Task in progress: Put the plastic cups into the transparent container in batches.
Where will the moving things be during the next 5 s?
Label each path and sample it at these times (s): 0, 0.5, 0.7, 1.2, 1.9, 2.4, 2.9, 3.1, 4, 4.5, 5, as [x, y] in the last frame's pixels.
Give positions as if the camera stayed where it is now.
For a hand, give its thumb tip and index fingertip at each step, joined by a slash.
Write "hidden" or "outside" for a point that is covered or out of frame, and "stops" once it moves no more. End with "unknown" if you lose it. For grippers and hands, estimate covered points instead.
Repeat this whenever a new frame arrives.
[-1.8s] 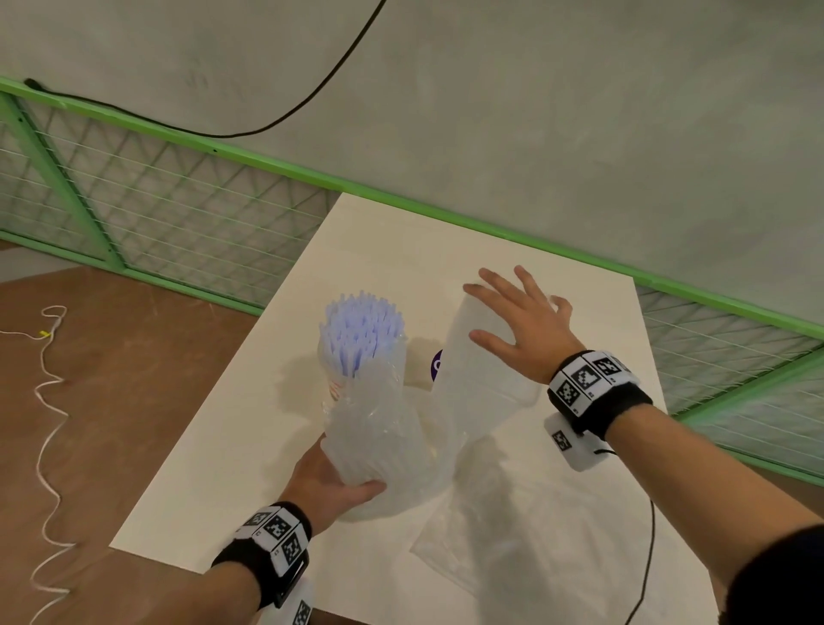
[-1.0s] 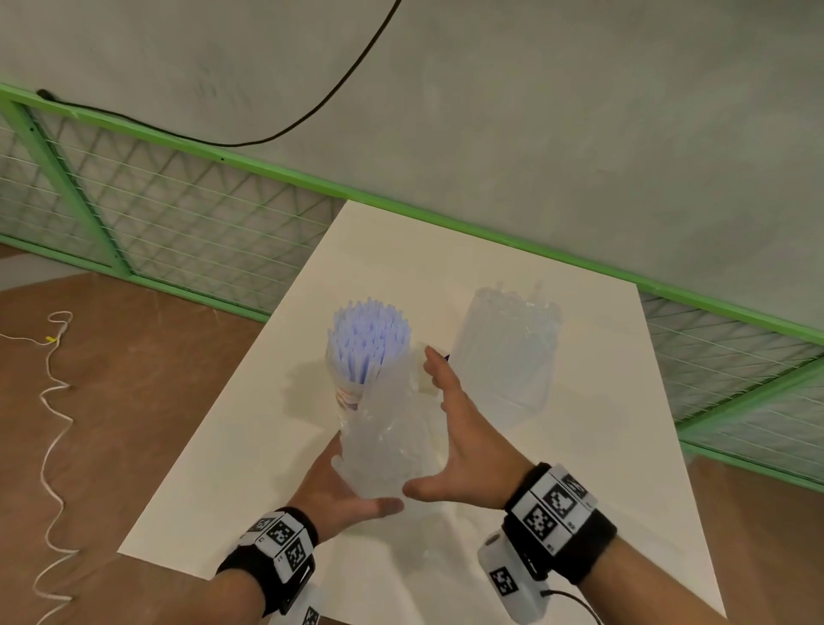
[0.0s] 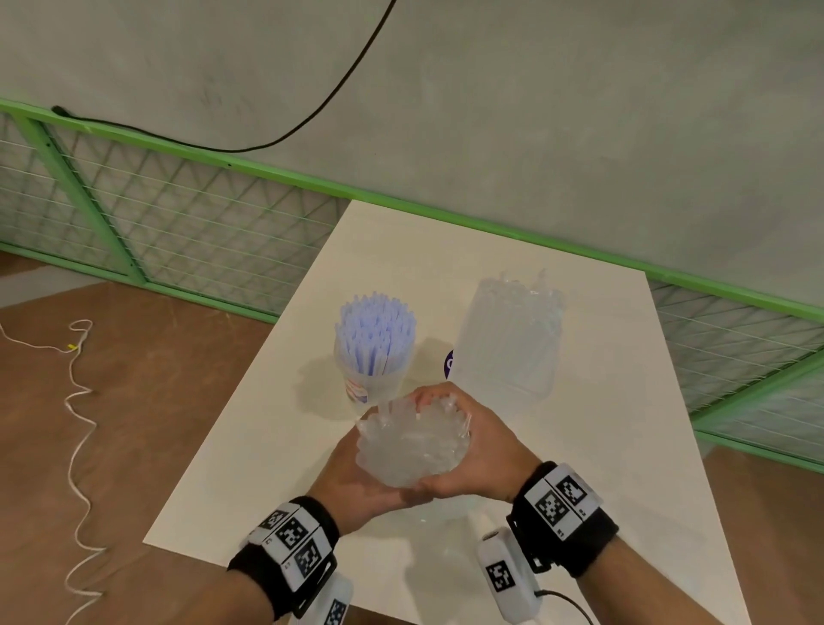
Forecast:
bundle of clear plastic straws: [413, 441] [436, 434] [430, 425] [406, 413] [412, 413] [406, 417] stops
small bunch of clear plastic straws: hidden hidden hidden hidden hidden hidden [469, 434] [479, 432] [570, 301] hidden hidden
left hand: [428, 499]/[410, 427] [438, 501]/[405, 380] [447, 489]/[415, 382] [440, 468]/[394, 387] [442, 469]/[399, 386] [438, 471]/[401, 392] [437, 472]/[396, 390] [435, 470]/[395, 389] [435, 468]/[386, 386] [428, 466]/[392, 393] [428, 464]/[390, 391]
right hand: [414, 483]/[419, 407] [431, 459]/[468, 355] [423, 448]/[441, 372] [393, 417]/[417, 361] [436, 441]/[458, 368] [440, 434]/[449, 404] [450, 428]/[458, 406] [457, 419]/[462, 412] [613, 225]/[623, 206] [495, 327]/[493, 278] [493, 321]/[491, 280]

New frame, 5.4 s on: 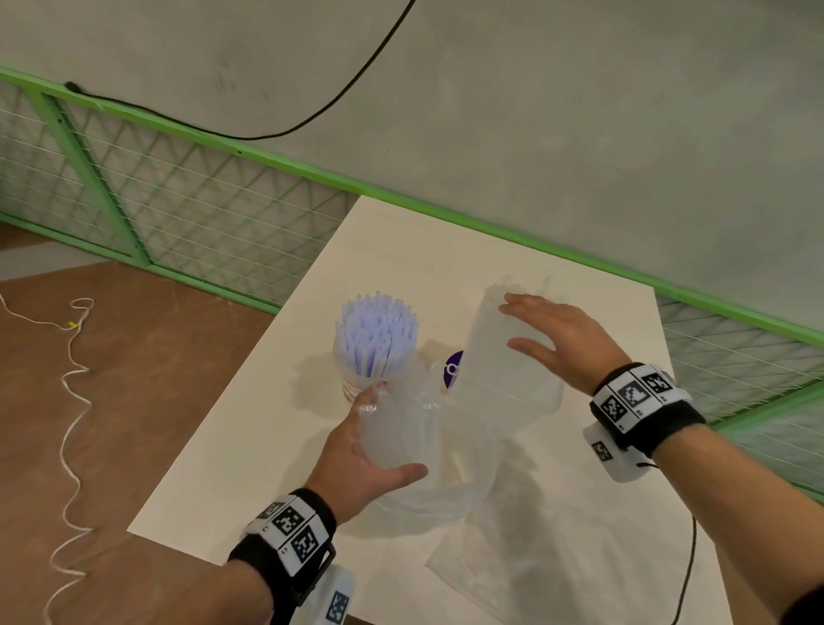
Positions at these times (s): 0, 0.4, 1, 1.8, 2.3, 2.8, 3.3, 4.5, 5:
bundle of clear plastic straws: [399, 425] [402, 424] [401, 426] [400, 427] [396, 430] [392, 431] [384, 428] stops
small bunch of clear plastic straws: hidden hidden hidden hidden hidden hidden [446, 411] [459, 411] [571, 335]
right hand: [506, 344]/[500, 308] [519, 370]/[512, 319] [505, 310]/[498, 285] [494, 336]/[484, 293] [451, 390]/[423, 323] [417, 416]/[416, 385] [426, 401]/[418, 396] [435, 405]/[434, 392] [619, 252]/[627, 235]

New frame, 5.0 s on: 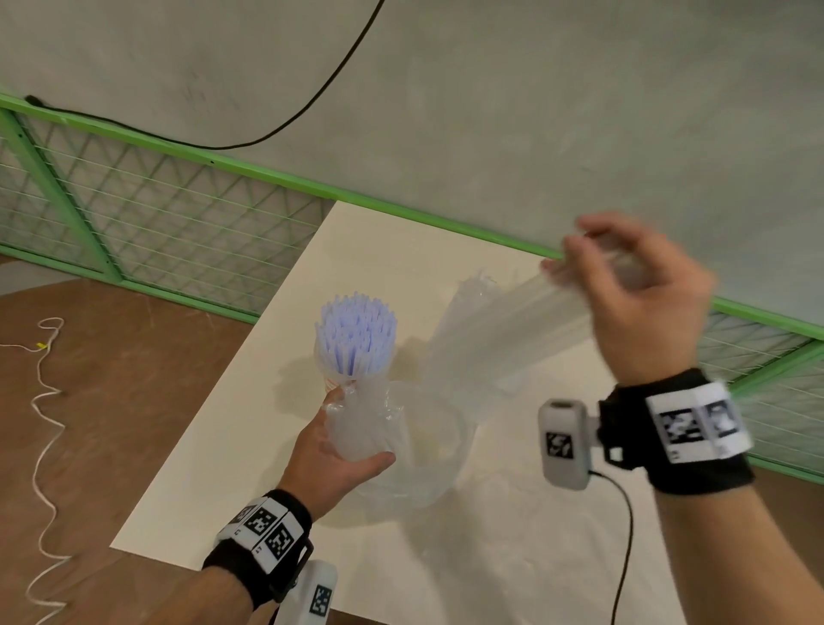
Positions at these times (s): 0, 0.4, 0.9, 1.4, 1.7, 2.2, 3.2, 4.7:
small bunch of clear plastic straws: hidden hidden hidden hidden hidden [426, 408] [444, 422] hidden
right hand: [572, 239]/[579, 224] [534, 246]/[537, 237] [477, 343]/[464, 306] [430, 388]/[433, 315] [378, 444]/[387, 359] [408, 414]/[406, 374] [419, 411]/[414, 403] [473, 344]/[457, 309]

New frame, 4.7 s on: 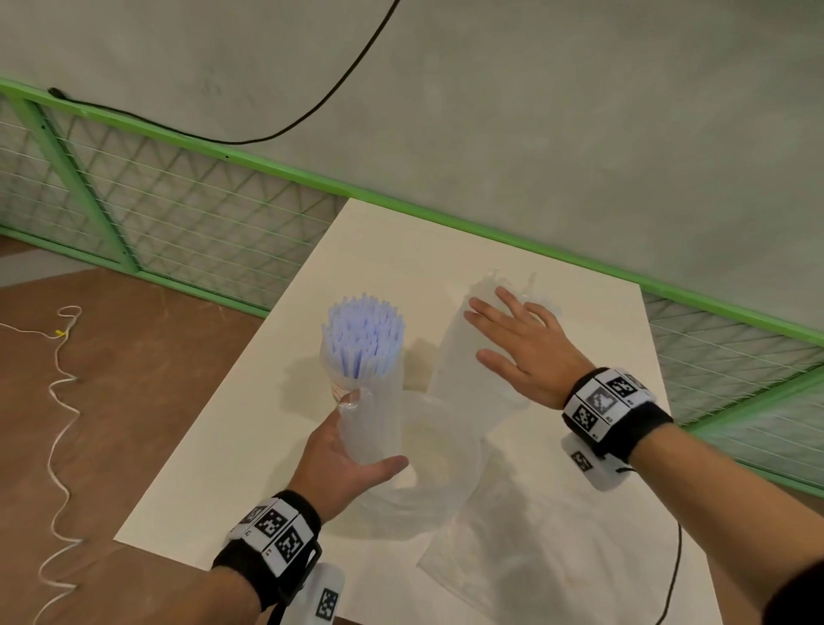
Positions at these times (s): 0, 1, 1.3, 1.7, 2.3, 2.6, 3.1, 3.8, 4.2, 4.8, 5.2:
bundle of clear plastic straws: [371, 421] [370, 423] [370, 425] [372, 430] [361, 424] [361, 418] [359, 419] [353, 416] [358, 418] stops
small bunch of clear plastic straws: hidden hidden hidden hidden [419, 416] [433, 420] [437, 440] [414, 466] [407, 399] [453, 424] [542, 367]
left hand: [403, 466]/[377, 404] [403, 469]/[376, 409] [402, 471]/[376, 409] [399, 469]/[380, 417] [389, 449]/[375, 412] [386, 442]/[372, 411] [389, 442]/[377, 419] [383, 444]/[371, 420] [384, 445]/[378, 419] stops
right hand: [483, 351]/[467, 314] [469, 318]/[461, 314] [425, 377]/[397, 342] [390, 424]/[376, 385] [391, 403]/[387, 391] [406, 401]/[400, 385] [403, 431]/[404, 405] [391, 451]/[383, 438] [393, 390]/[388, 363] [430, 413]/[426, 396] [560, 306]/[578, 273]

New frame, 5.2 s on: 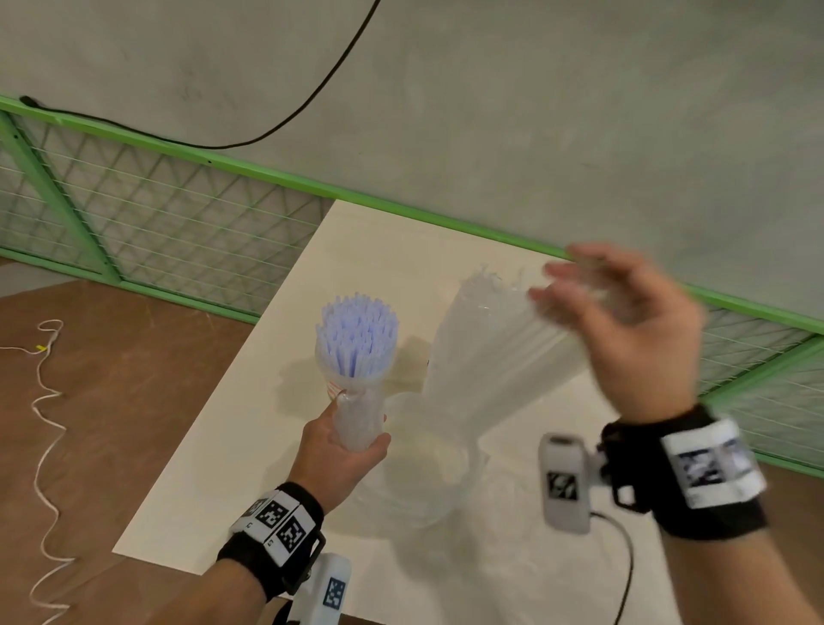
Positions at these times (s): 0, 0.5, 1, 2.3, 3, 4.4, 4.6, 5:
small bunch of clear plastic straws: [534, 354] [555, 290] [510, 328] hidden hidden hidden hidden hidden
small bunch of clear plastic straws: hidden hidden hidden hidden [408, 414] [546, 333] [559, 293] [511, 322]
left hand: [384, 438]/[377, 416] [386, 437]/[375, 415] [388, 439]/[378, 418] [390, 439]/[377, 409] [400, 441]/[392, 412] [380, 420]/[382, 422] stops
right hand: [549, 295]/[565, 262] [602, 208]/[617, 175] [500, 299]/[499, 280] [452, 318]/[440, 291] [383, 427]/[381, 401] [596, 261]/[612, 245] [629, 205]/[647, 179] [501, 283]/[500, 271]

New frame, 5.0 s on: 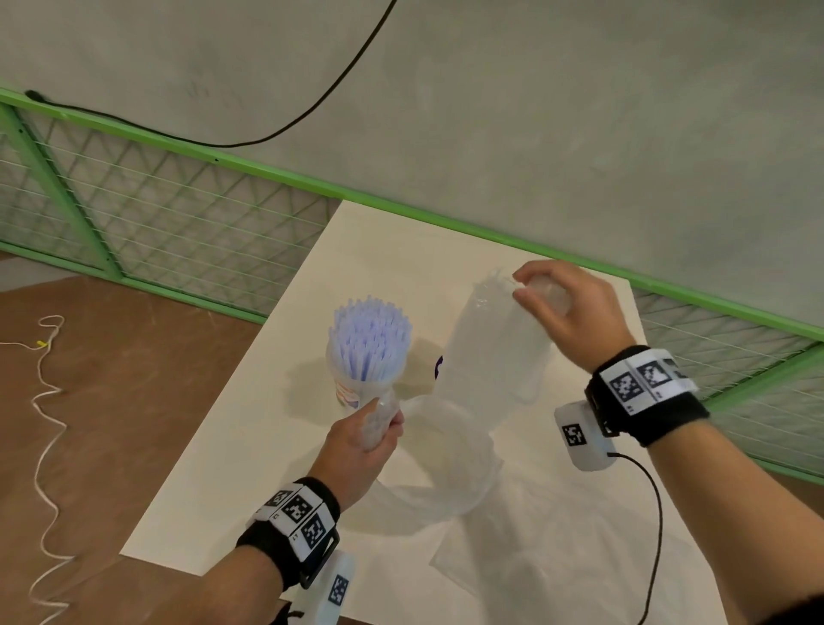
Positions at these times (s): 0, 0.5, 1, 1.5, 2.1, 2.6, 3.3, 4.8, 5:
bundle of clear plastic straws: [377, 421] [379, 422] [385, 435] [482, 377] [587, 318] hidden hidden hidden hidden
left hand: [396, 428]/[398, 430] [400, 430]/[402, 431] [410, 459]/[415, 439] [403, 458]/[411, 421] [475, 374]/[476, 353] [472, 366]/[473, 368] [511, 345]/[516, 317] [512, 349]/[519, 307] [513, 322]/[508, 291]
right hand: [518, 289]/[517, 277] [483, 371]/[469, 325] [352, 461]/[343, 400] [477, 341]/[494, 325] [587, 248]/[608, 240] [541, 329]/[520, 308] [530, 361]/[522, 315] [521, 313]/[512, 283] [534, 307]/[532, 278]

